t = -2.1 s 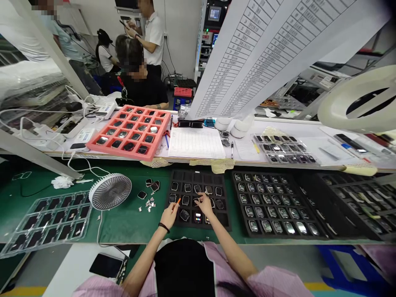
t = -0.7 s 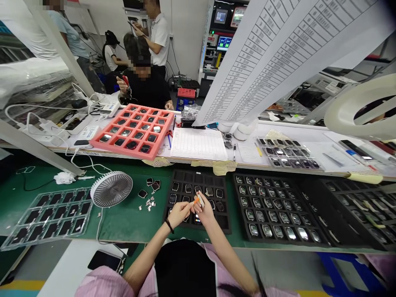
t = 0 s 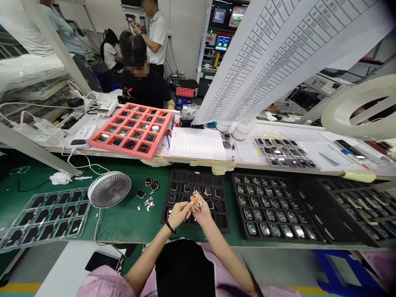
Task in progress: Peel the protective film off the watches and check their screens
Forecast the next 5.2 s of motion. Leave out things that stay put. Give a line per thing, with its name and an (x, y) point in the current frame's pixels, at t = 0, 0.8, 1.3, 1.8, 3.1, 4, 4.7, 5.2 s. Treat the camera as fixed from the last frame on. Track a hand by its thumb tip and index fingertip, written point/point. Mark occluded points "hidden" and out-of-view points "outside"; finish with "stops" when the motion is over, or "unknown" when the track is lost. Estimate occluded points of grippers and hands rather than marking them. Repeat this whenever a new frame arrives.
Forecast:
orange pry tool: (195, 200) (157, 200) (169, 201) (182, 201) (162, 197) (165, 204) (165, 201) (180, 202)
square smartwatch: (171, 199) (171, 199) (171, 199) (171, 199) (171, 199) (171, 199) (171, 198) (181, 198)
left hand: (193, 201)/(193, 213) (160, 201)/(159, 205) (170, 200)/(170, 206) (182, 198)/(182, 207) (167, 196)/(165, 205) (165, 205)/(165, 206) (166, 202)/(166, 207) (178, 198)/(179, 208)
right hand: (195, 191)/(195, 198) (194, 197)/(195, 200) (180, 196)/(184, 197) (183, 189)/(183, 193) (182, 193)/(182, 195) (182, 216)/(180, 210) (171, 192)/(170, 192) (180, 189)/(179, 190)

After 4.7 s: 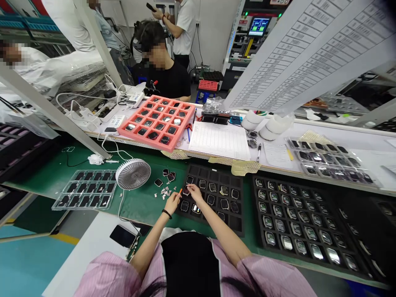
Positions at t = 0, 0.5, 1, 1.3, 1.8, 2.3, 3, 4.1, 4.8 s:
orange pry tool: (180, 192) (195, 195) (193, 193) (191, 192) (169, 189) (162, 195) (167, 198) (186, 198) (192, 199)
square smartwatch: (186, 191) (197, 192) (196, 197) (195, 197) (187, 190) (185, 193) hidden (187, 193) (187, 193)
square smartwatch: (185, 206) (185, 206) (185, 206) (185, 206) (185, 206) (185, 206) hidden (190, 200) (195, 198)
left hand: (181, 193)/(181, 198) (194, 192)/(194, 201) (193, 192)/(192, 201) (190, 190)/(189, 201) (174, 189)/(172, 196) (165, 194)/(165, 197) (168, 199)/(168, 198) (185, 200)/(186, 207) (191, 201)/(192, 210)
right hand: (186, 185)/(186, 184) (196, 183)/(194, 184) (193, 183)/(195, 187) (191, 185)/(193, 191) (188, 185)/(188, 185) (183, 195)/(182, 190) (180, 203)/(180, 191) (190, 190)/(190, 190) (191, 187)/(194, 198)

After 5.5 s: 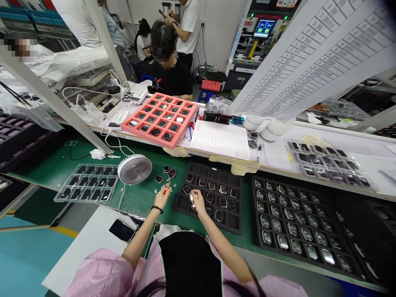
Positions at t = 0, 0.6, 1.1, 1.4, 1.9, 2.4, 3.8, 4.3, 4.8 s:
orange pry tool: (178, 193) (170, 193) (183, 199) (181, 198) (197, 195) (198, 196) (170, 191) (178, 190) (193, 192)
square smartwatch: (192, 197) (184, 201) stops
square smartwatch: (194, 206) (194, 206) (194, 206) (195, 204) (200, 195) (202, 196) (197, 205) stops
right hand: (191, 191)/(191, 193) (195, 205)/(193, 202) (193, 208)/(193, 206) (193, 201)/(194, 201) (199, 188)/(199, 191) (201, 187)/(200, 192) (197, 203)/(197, 202) (208, 212)/(204, 205) (206, 209)/(208, 202)

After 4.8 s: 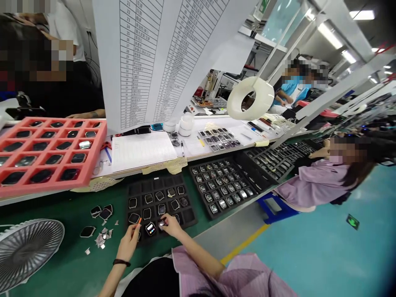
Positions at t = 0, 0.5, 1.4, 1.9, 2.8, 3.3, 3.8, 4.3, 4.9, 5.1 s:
orange pry tool: (139, 222) (155, 217) (149, 222) (125, 224) (159, 224) (162, 221) (163, 222) (143, 222) (116, 242) (111, 244)
square smartwatch: (163, 223) (158, 214) (153, 220) hidden hidden hidden hidden (157, 228) stops
square smartwatch: (176, 219) hidden hidden hidden (168, 221) (168, 217) (169, 220) (175, 216) hidden hidden
left hand: (139, 225)/(139, 228) (155, 220)/(156, 230) (147, 225)/(151, 235) (131, 224)/(131, 235) (157, 224)/(159, 234) (161, 223)/(162, 235) (162, 223)/(163, 236) (145, 224)/(145, 233) (118, 236)/(119, 238) (114, 239)/(116, 240)
right hand: (161, 228)/(161, 220) (157, 208)/(158, 209) (148, 211)/(152, 219) unknown

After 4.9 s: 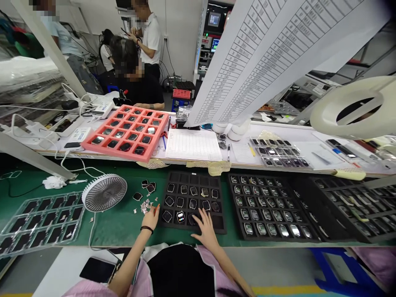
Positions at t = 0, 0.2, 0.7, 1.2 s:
left hand: (158, 207)/(157, 209) (154, 208)/(155, 210) (158, 206)/(158, 210) (163, 211)/(163, 215)
right hand: (193, 231)/(193, 216) (191, 217)/(190, 203) (226, 190)/(226, 186) (227, 204)/(226, 199)

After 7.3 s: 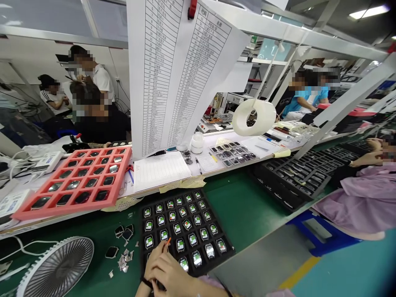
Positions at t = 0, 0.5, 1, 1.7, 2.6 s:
orange pry tool: (168, 243) hidden hidden (159, 249) (162, 215)
right hand: (152, 282)/(148, 280) (149, 292)/(145, 290) (155, 270)/(150, 262) (196, 204)/(184, 203) (159, 213)/(158, 217)

